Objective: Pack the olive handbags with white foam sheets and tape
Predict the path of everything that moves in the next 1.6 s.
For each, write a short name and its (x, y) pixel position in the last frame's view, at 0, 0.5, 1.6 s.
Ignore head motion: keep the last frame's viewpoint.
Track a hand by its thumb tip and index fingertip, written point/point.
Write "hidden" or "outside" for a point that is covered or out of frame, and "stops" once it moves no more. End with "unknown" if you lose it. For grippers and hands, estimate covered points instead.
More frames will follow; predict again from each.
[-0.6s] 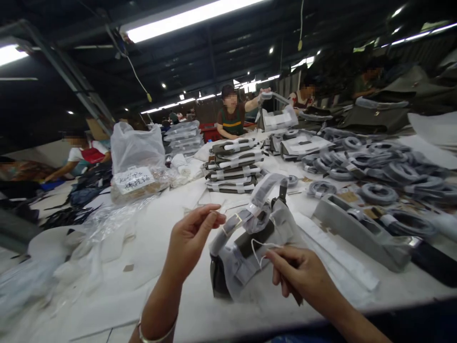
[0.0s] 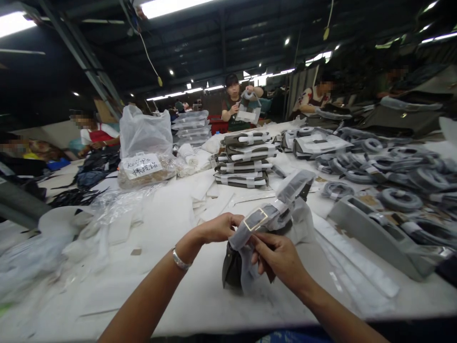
brown hang tag with string: (266, 266) (249, 278) (237, 244)
left hand: (251, 247)/(248, 240) (218, 228)/(216, 235) (223, 260)/(228, 241)
right hand: (251, 237)/(243, 237) (256, 273)/(250, 245) (233, 253)/(238, 242)

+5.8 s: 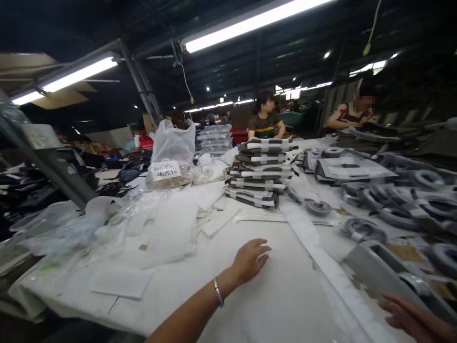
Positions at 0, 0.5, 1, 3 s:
left hand: (266, 258)/(271, 250) (223, 230)/(225, 222) (289, 245)/(296, 236) (332, 232)/(336, 242)

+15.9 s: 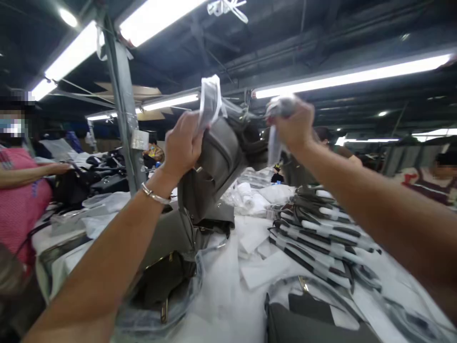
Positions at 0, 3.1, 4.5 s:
olive handbag: (318, 322) outside outside
olive handbag: (161, 252) (172, 248) (167, 247)
olive handbag: (211, 170) (206, 203) (206, 203)
olive handbag: (286, 157) (234, 203) (234, 203)
left hand: (203, 128)/(203, 124) (194, 204)/(194, 200) outside
right hand: (269, 115)/(270, 109) outside outside

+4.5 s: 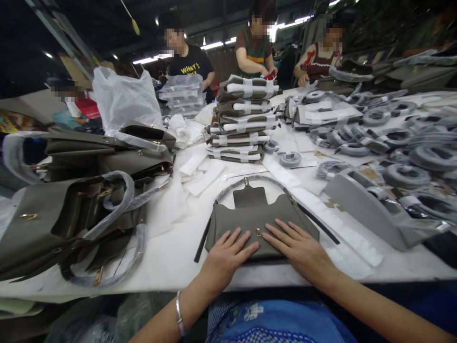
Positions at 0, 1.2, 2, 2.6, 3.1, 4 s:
olive handbag: (258, 227) (267, 222) (267, 222) (257, 229) (255, 223) (254, 224)
left hand: (239, 255)/(258, 246) (237, 199)/(259, 180) (250, 225)/(255, 211) (258, 275)/(256, 242) (243, 255)/(259, 243) (257, 266)/(258, 244)
right hand: (291, 245)/(265, 236) (270, 235)/(262, 237) (287, 240)/(275, 229) (283, 250)/(267, 235) (282, 250)/(261, 236) (191, 202)/(191, 203)

